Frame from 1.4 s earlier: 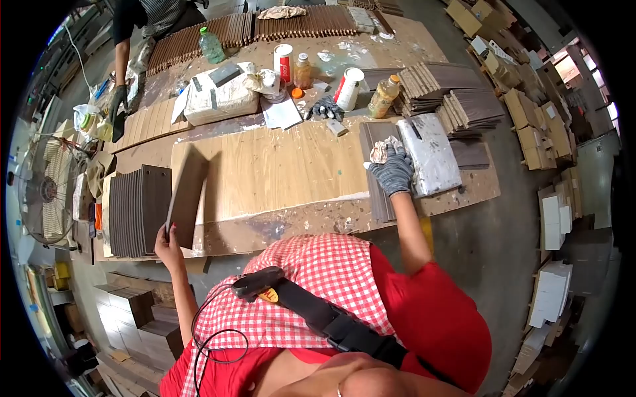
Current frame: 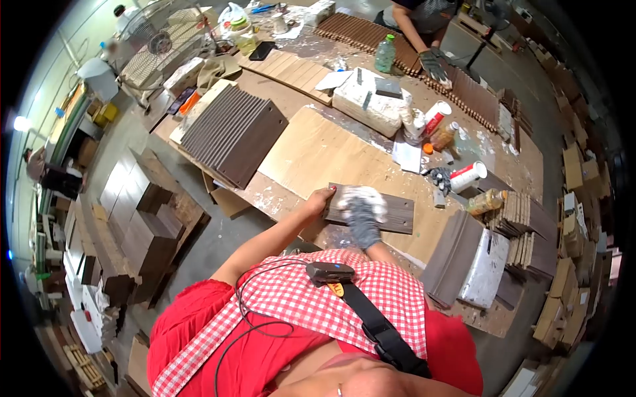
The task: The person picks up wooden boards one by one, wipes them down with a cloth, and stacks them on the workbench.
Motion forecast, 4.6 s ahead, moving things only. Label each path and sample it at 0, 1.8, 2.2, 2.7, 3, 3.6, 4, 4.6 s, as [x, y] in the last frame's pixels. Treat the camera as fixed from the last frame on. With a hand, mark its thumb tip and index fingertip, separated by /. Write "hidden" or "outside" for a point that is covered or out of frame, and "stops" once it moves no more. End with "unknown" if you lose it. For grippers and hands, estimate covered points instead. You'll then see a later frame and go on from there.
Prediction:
dark wood-grain board: [372, 209] [372, 216] [377, 218] [387, 225] [387, 213] [434, 213] [456, 250] [456, 250]
stained white cloth: [362, 202] [369, 205] [435, 214] [425, 222] [446, 240] [458, 235] [493, 255] [500, 238]
left hand: [332, 189]/[338, 194] [331, 211]/[341, 202] [338, 214]/[344, 206] [347, 216]/[352, 211] [341, 209]/[349, 202] [354, 218]/[361, 200] [242, 177]/[224, 147] [247, 178]/[242, 164]
right hand: [350, 214]/[350, 200] [357, 219]/[354, 209] [430, 222]/[430, 212] [414, 224]/[414, 214] [451, 245]/[452, 238] [455, 231]/[456, 223] [484, 257]/[485, 252] [499, 238]/[505, 232]

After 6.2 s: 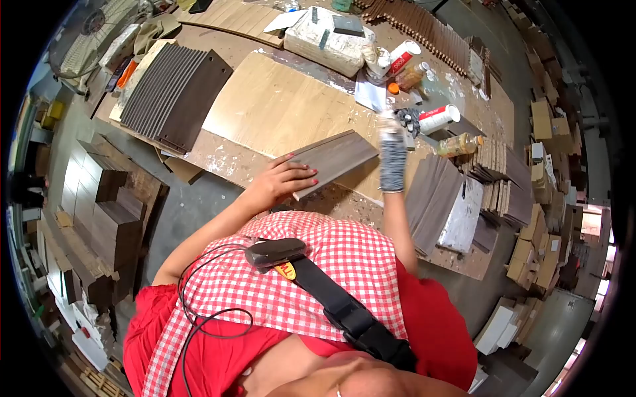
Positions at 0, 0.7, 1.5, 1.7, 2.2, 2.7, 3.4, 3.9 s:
dark wood-grain board: [328, 161] [318, 163] [323, 146] [309, 156] [315, 153] [322, 149] [404, 169] [443, 207]
stained white cloth: [388, 121] [308, 171] [292, 148] [338, 130] [361, 132] [372, 171] [428, 190] [466, 216]
left hand: [293, 190]/[312, 177] [281, 191]/[274, 162] [280, 172]/[284, 157] [276, 176]/[282, 160] [278, 176]/[286, 160] [272, 161]/[276, 153] [316, 169]/[323, 156] [189, 134]/[170, 106]
right hand: [381, 136]/[380, 124] [309, 166]/[303, 162] [295, 158]/[292, 142] [335, 142]/[338, 128] [356, 136]/[356, 125] [383, 157]/[376, 160] [419, 185]/[429, 173] [460, 214]/[466, 206]

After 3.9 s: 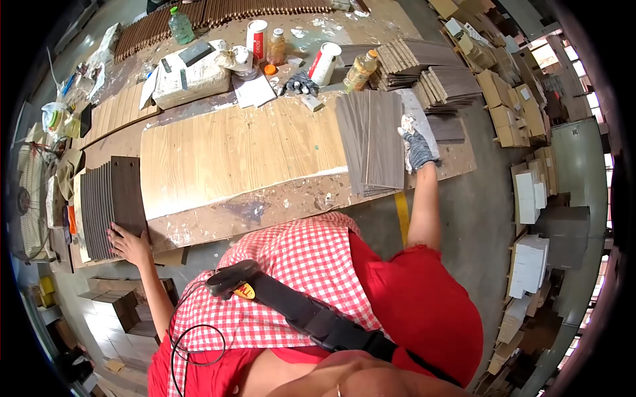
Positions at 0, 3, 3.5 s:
dark wood-grain board: [127, 200] [265, 158] [262, 152]
stained white cloth: [407, 127] [297, 173] [300, 144]
left hand: [139, 233]/[111, 224] [228, 202]/[223, 187] [226, 173]/[235, 175]
right hand: [399, 130]/[402, 118] [291, 156]/[278, 161] [279, 156]/[287, 146]

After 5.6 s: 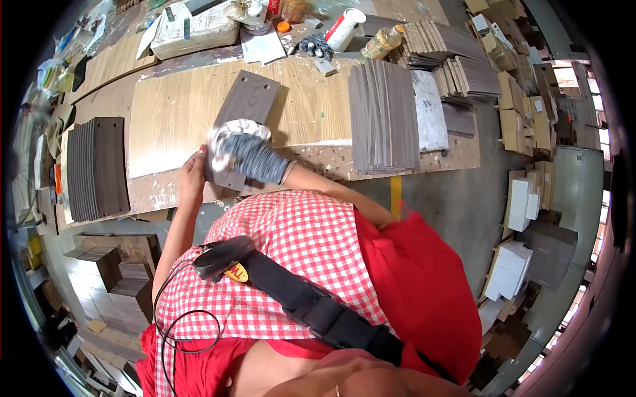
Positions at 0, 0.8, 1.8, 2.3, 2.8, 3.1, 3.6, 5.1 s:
dark wood-grain board: [241, 127] [243, 124] [240, 140] [241, 134] [252, 124] [297, 115] [420, 126] [398, 109]
dark wood-grain board: [110, 166] [110, 166] [110, 166] [110, 166] [110, 166] [110, 166] [110, 166] [120, 156]
stained white cloth: [237, 138] [336, 98] [298, 106] [308, 119] [357, 115] [413, 110] [457, 77] [409, 73]
left hand: [200, 154]/[208, 155] [219, 170]/[224, 148] [191, 166]/[192, 158] [199, 165]/[185, 154] [201, 140]/[186, 138] [217, 139]/[220, 136] [112, 190]/[86, 191] [116, 190]/[112, 193]
right hand: [231, 164]/[223, 152] [347, 96]/[339, 87] [296, 115]/[293, 111] [301, 123]/[299, 115] [349, 118]/[350, 110] [406, 109]/[408, 100] [454, 75]/[453, 73] [385, 86]/[415, 64]

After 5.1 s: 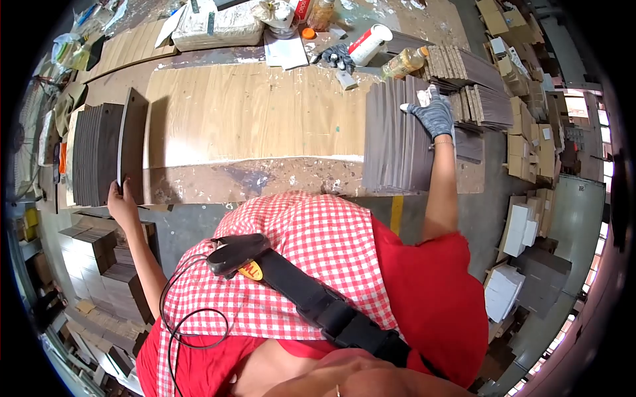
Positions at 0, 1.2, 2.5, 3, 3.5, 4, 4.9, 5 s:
dark wood-grain board: [132, 145] [233, 132] [237, 132] [240, 133] [235, 127] [253, 119] [231, 127] [237, 128]
stained white cloth: [428, 97] [424, 41] [469, 77] [417, 46] [359, 37] [215, 121] [304, 52] [297, 59]
plastic bottle of yellowish liquid with orange cap: [404, 63] [401, 65] [442, 52] [399, 65] [405, 61] stops
left hand: [125, 179]/[121, 182] [206, 182]/[204, 171] [209, 183]/[208, 173] [205, 180]/[204, 171] [197, 166]/[194, 151] [212, 159]/[205, 152] [193, 143]/[195, 138] [191, 147]/[196, 143]
right hand: [404, 108]/[435, 89] [425, 51]/[429, 44] [475, 69]/[468, 62] [418, 50]/[423, 44] [358, 50]/[354, 37] [229, 128]/[231, 111] [301, 60]/[304, 52] [296, 66]/[300, 57]

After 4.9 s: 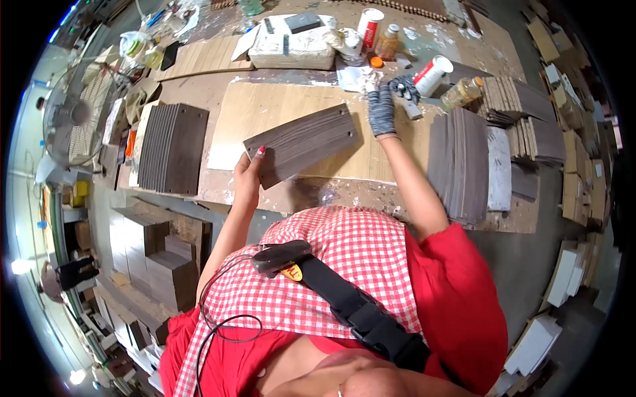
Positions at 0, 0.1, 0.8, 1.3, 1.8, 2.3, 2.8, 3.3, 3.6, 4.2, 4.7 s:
dark wood-grain board: [301, 145] [306, 146] [336, 151] [327, 154] [354, 167] [435, 151] [486, 169] [475, 167] stops
dark wood-grain board: [186, 148] [186, 148] [186, 148] [186, 148] [186, 148] [186, 148] [186, 148] [192, 146] [193, 147] [290, 139] [312, 146]
stained white cloth: [371, 80] [364, 87] [286, 172] [411, 106] [382, 152] [466, 165] [511, 165] [499, 163] [524, 143] [374, 99] [307, 138]
left hand: [264, 155]/[266, 150] [261, 158]/[266, 155] [287, 180]/[289, 184] [278, 171]/[286, 173] [329, 206]/[348, 187] [218, 154]/[210, 136] [179, 177]/[160, 167] [185, 180]/[173, 167] [182, 183]/[182, 178] [254, 173]/[252, 164] [277, 176]/[275, 166]
right hand: [368, 88]/[371, 81] [363, 94]/[367, 85] [295, 176]/[289, 165] [418, 106]/[412, 102] [382, 161]/[379, 158] [459, 166]/[460, 153] [507, 171]/[505, 159] [495, 161]/[497, 157] [530, 142]/[526, 130] [398, 95]/[381, 87] [306, 140]/[306, 128]

